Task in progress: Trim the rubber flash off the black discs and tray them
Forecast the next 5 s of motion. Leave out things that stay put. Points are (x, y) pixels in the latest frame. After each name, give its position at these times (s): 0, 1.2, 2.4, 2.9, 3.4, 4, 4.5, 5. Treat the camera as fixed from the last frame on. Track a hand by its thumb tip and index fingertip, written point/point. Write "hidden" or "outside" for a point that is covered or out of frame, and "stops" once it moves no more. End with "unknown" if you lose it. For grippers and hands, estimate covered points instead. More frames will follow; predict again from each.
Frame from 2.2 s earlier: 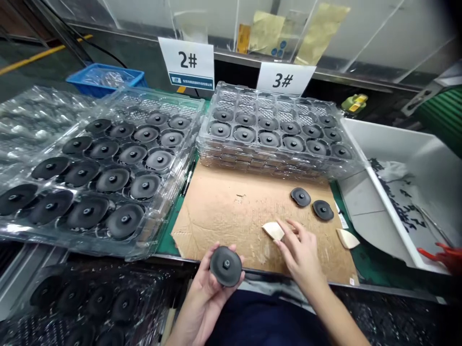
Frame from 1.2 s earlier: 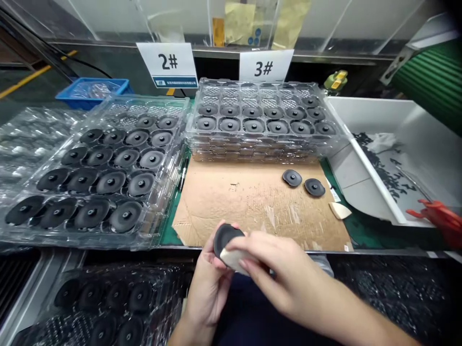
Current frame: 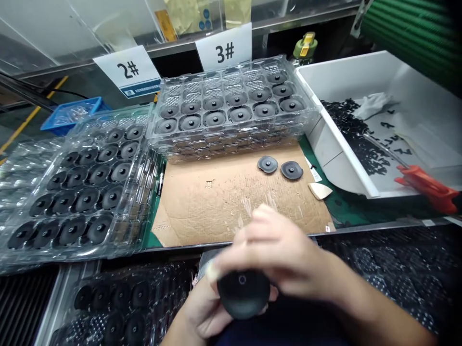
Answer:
black rubber disc: (243, 289) (234, 256) (203, 275) (205, 271) (208, 266) (219, 251) (218, 257) (209, 282)
cream wedge-shaped pad: (215, 271) (218, 235) (249, 236) (166, 312) (232, 226) (197, 261) (233, 248) (182, 260)
left hand: (245, 268)/(255, 256) (220, 251)/(222, 224) (185, 278)/(209, 245) unknown
right hand: (242, 275)/(218, 274) (245, 247)/(230, 224) (253, 239)/(244, 227) (201, 299)/(181, 297) (243, 235)/(224, 232) (221, 293)/(194, 271) (246, 260)/(224, 246) (196, 276)/(172, 272)

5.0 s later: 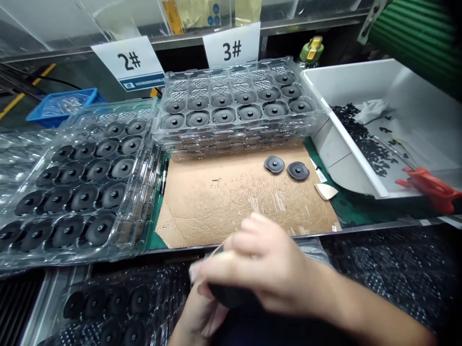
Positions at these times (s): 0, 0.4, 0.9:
black rubber disc: (232, 284) (199, 264) (191, 248)
cream wedge-shaped pad: (213, 261) (229, 214) (222, 214)
left hand: (218, 279)/(233, 242) (175, 266)/(203, 235) (205, 264)/(142, 237)
right hand: (229, 278)/(202, 274) (237, 213)/(231, 199) (241, 237)/(230, 222)

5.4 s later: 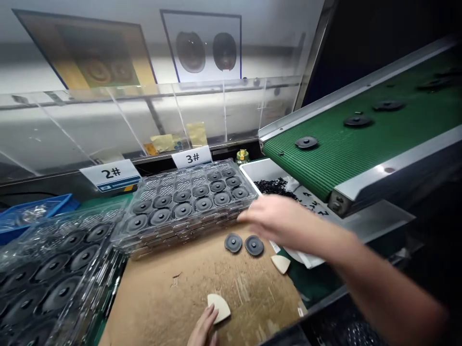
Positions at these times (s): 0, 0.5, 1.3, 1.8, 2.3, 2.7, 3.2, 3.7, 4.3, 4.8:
cream wedge-shaped pad: (219, 308) (219, 308) (219, 308) (218, 310) outside outside outside outside (237, 340) outside
black rubber disc: (306, 143) (302, 145) outside outside outside outside outside outside outside outside
right hand: (248, 226)/(240, 220) (295, 151)/(300, 133) outside (212, 325)/(216, 303) outside/(180, 342) outside outside outside (244, 331)/(233, 316) outside

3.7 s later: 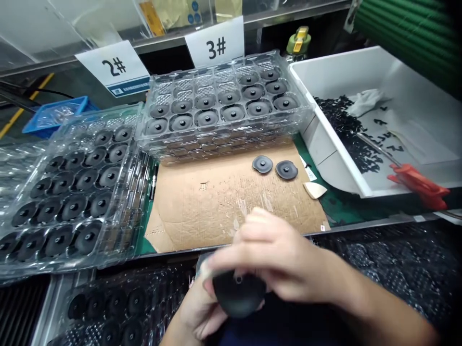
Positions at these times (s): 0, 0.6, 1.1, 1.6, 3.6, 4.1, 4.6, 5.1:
cream wedge-shaped pad: (206, 271) (258, 232) (213, 248) (215, 222) (254, 242) (224, 240) (197, 259) (232, 235)
black rubber disc: (239, 287) (236, 276) (212, 269) (191, 263) (213, 260) (228, 277) (209, 294) (191, 285)
left hand: (238, 276)/(250, 268) (228, 277)/(247, 246) unknown
right hand: (240, 272)/(210, 271) (268, 228)/(258, 217) (225, 270)/(200, 265) (219, 232)/(204, 230) (261, 237)/(251, 226) (231, 257)/(209, 248) (220, 270)/(192, 272) (235, 251)/(221, 228)

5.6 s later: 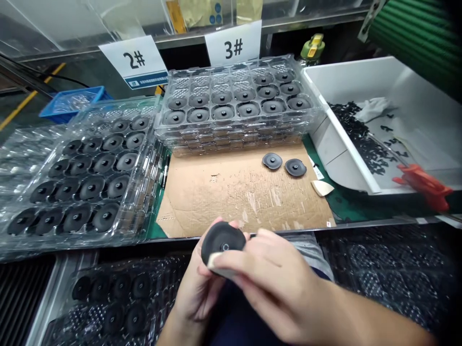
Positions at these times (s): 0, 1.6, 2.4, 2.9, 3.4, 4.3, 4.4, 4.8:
cream wedge-shaped pad: (222, 264) (217, 221) (220, 244) (245, 228) (210, 245) (251, 207) stops
black rubber disc: (224, 247) hidden (221, 228) (231, 234) (235, 253) (236, 238) (238, 239) (245, 262)
right hand: (241, 276)/(217, 261) (254, 224)/(227, 223) (238, 253)/(215, 235) (261, 236)/(240, 226) (243, 237)/(217, 237) (263, 226)/(253, 219) (261, 233)/(254, 223) (256, 275)/(245, 267)

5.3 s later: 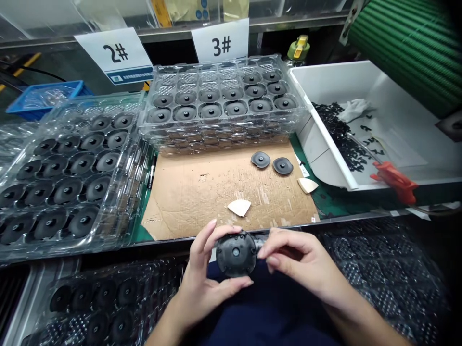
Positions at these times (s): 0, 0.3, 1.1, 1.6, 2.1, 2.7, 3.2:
black rubber disc: (236, 254) (239, 250) (236, 249) (237, 248) (244, 244) (375, 241) (374, 231)
left hand: (242, 282)/(211, 223) (247, 274)/(218, 226) (244, 267)/(225, 234) (243, 267)/(220, 229) (250, 254)/(219, 212) (278, 236)/(270, 226) (284, 247)/(277, 236)
right hand: (263, 261)/(257, 258) (262, 259)/(252, 254) (257, 253)/(258, 257) (257, 251)/(258, 256) (288, 250)/(272, 246) (369, 236)/(364, 238) (373, 229)/(375, 228)

